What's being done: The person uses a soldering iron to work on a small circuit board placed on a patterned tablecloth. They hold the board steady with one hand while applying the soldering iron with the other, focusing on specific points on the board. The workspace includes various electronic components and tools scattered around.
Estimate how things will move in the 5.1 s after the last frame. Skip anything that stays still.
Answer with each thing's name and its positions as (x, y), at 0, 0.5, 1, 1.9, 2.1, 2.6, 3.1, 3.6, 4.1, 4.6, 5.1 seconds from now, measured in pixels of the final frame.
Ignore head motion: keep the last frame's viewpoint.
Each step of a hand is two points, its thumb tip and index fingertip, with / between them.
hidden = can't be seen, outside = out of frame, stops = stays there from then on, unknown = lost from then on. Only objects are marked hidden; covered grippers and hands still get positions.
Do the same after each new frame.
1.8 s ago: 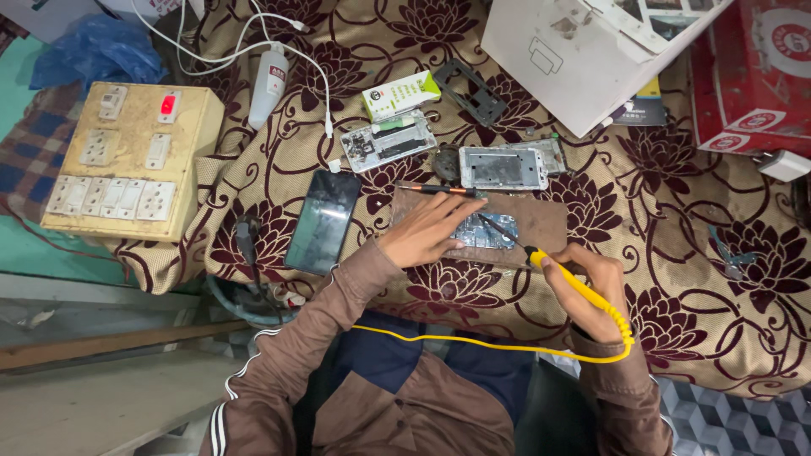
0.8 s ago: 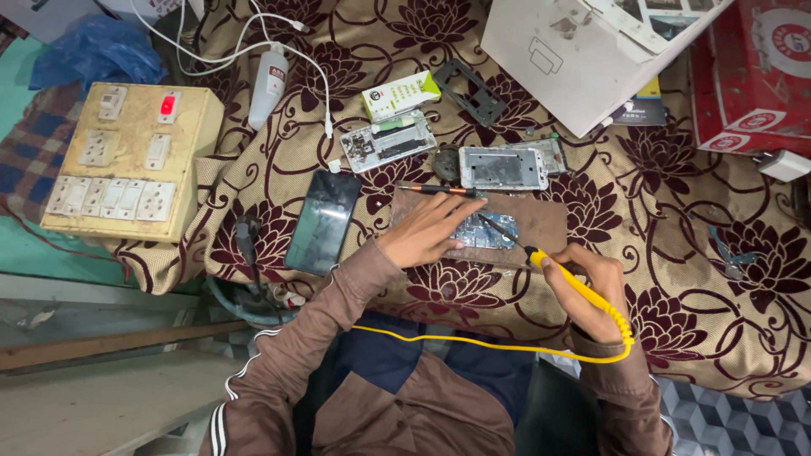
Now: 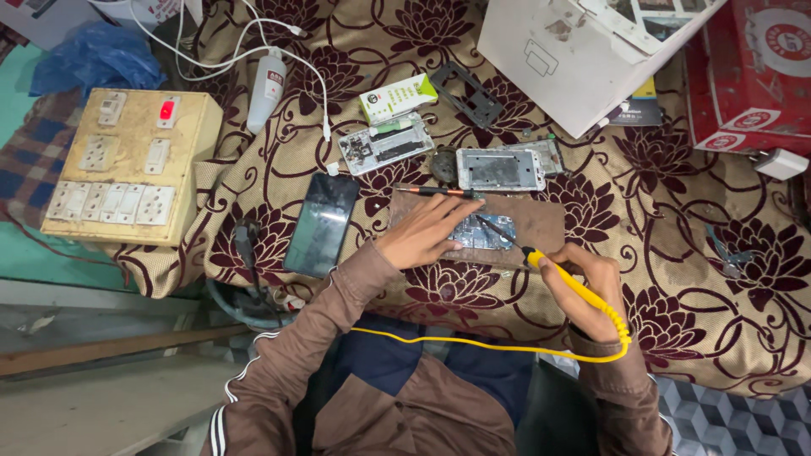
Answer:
right hand: (545, 265)/(548, 268) (545, 266)/(550, 267) (545, 265)/(550, 267) (545, 263)/(549, 266) (543, 263)/(548, 267) (543, 265)/(548, 265) (545, 263)/(549, 264) (542, 267)/(546, 266) (543, 254)/(547, 249) (544, 263)/(548, 259) (543, 265)/(547, 260)

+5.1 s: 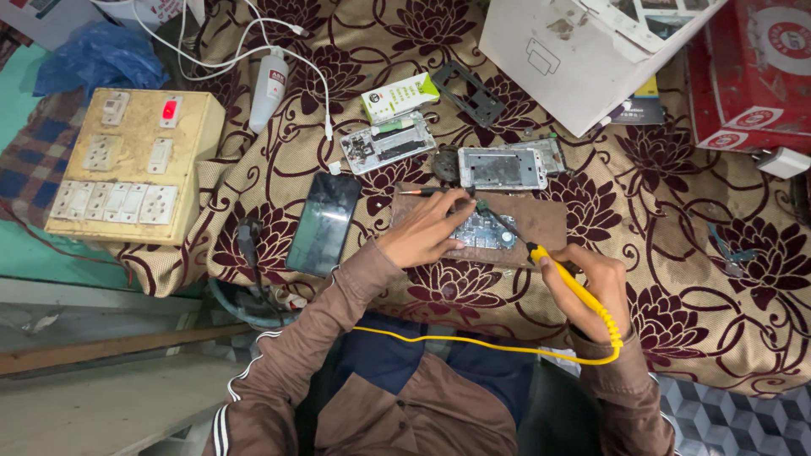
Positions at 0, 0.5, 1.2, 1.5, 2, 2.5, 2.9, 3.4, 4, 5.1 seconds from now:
black and orange screwdriver: (440, 191) (437, 170) stops
left hand: (460, 248)/(472, 205) (461, 248)/(481, 210) (459, 247)/(471, 210) (457, 247)/(468, 216) stops
right hand: (545, 264)/(549, 259) (544, 264)/(549, 259) (566, 267)/(571, 265) (542, 271)/(548, 266) (558, 268)/(562, 267) (548, 265)/(552, 260) (546, 267)/(551, 261) (553, 266)/(557, 261) (558, 273)/(561, 274) (555, 279)/(551, 270)

